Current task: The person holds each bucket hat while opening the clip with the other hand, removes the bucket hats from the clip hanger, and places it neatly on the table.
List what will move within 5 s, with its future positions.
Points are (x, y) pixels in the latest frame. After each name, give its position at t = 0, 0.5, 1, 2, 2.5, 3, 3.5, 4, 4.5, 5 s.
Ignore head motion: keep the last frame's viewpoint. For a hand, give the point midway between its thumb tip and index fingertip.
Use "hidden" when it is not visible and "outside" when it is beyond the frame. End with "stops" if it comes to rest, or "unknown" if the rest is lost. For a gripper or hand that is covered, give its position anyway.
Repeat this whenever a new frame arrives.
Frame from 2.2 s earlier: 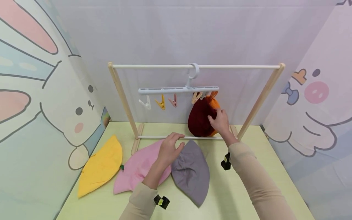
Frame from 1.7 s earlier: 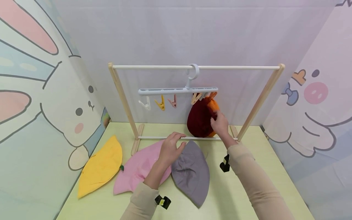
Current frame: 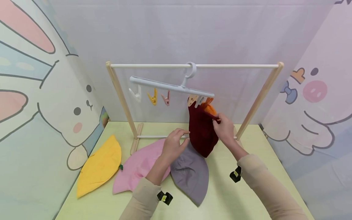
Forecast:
dark red bucket hat: (203, 130) (203, 134) (199, 139) (197, 145) (195, 146) (195, 146) (196, 148) stops
left hand: (189, 136) (192, 126) (195, 119) (198, 111) (199, 109) (199, 110) (200, 109) (197, 110) stops
right hand: (215, 119) (214, 123) (212, 129) (205, 137) (202, 140) (201, 141) (201, 142) (201, 143) (202, 143) (204, 142)

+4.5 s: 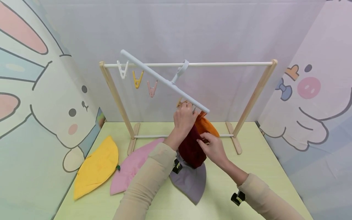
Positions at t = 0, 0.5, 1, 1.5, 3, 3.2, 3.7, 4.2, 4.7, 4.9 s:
dark red bucket hat: (193, 147) (194, 147) (196, 148) (200, 148) (212, 160) (213, 160) (218, 162) (218, 165) (221, 166) (222, 167)
pale blue clip hanger: (170, 84) (170, 84) (170, 84) (171, 85) (172, 87) (173, 87) (173, 87) (174, 89) (181, 89) (180, 89)
left hand: (193, 109) (192, 109) (193, 109) (195, 110) (199, 108) (200, 109) (202, 110) (204, 110) (207, 110) (206, 111)
right hand: (198, 142) (200, 141) (205, 139) (209, 139) (219, 145) (221, 146) (225, 147) (226, 147) (229, 145) (230, 145)

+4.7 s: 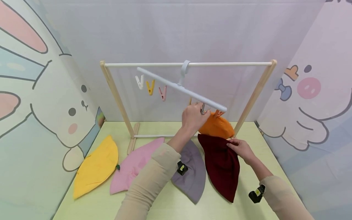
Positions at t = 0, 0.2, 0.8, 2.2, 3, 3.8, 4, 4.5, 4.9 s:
right hand: (229, 144) (230, 145) (234, 148) (240, 152) (239, 153) (240, 147) (241, 146) (246, 140) (242, 137)

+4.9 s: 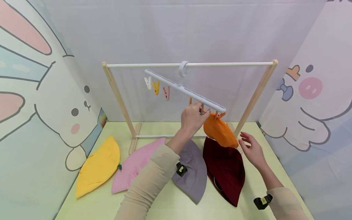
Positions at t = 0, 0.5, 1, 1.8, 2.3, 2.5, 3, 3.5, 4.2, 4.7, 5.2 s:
orange bucket hat: (221, 131) (219, 131) (218, 132) (218, 132) (219, 134) (219, 136) (220, 141) (221, 144) (219, 146) (219, 149) (217, 153)
left hand: (207, 112) (205, 113) (205, 112) (205, 112) (204, 112) (204, 112) (202, 112) (201, 111) (201, 116) (208, 121) (209, 121)
right hand: (243, 137) (232, 137) (226, 138) (233, 134) (235, 129) (234, 130) (233, 135) (232, 138) (230, 141) (228, 143) (226, 147)

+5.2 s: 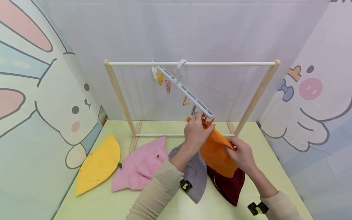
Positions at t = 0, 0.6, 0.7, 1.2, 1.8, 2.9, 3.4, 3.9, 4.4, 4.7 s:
orange bucket hat: (218, 152) (214, 153) (215, 153) (216, 154) (216, 154) (225, 158) (231, 156) (241, 151) (253, 149) (261, 148)
right hand: (227, 146) (223, 150) (223, 149) (225, 149) (225, 149) (233, 149) (241, 148) (256, 145) (272, 143) (281, 142)

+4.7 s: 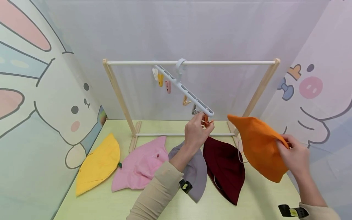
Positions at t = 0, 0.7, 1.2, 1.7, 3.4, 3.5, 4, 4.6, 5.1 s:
orange bucket hat: (261, 147) (271, 150) (274, 153) (278, 156) (264, 152) (262, 155) (263, 158) (268, 162) (269, 164)
right hand: (282, 141) (291, 143) (292, 145) (296, 147) (278, 153) (273, 155) (266, 162) (263, 169) (259, 170)

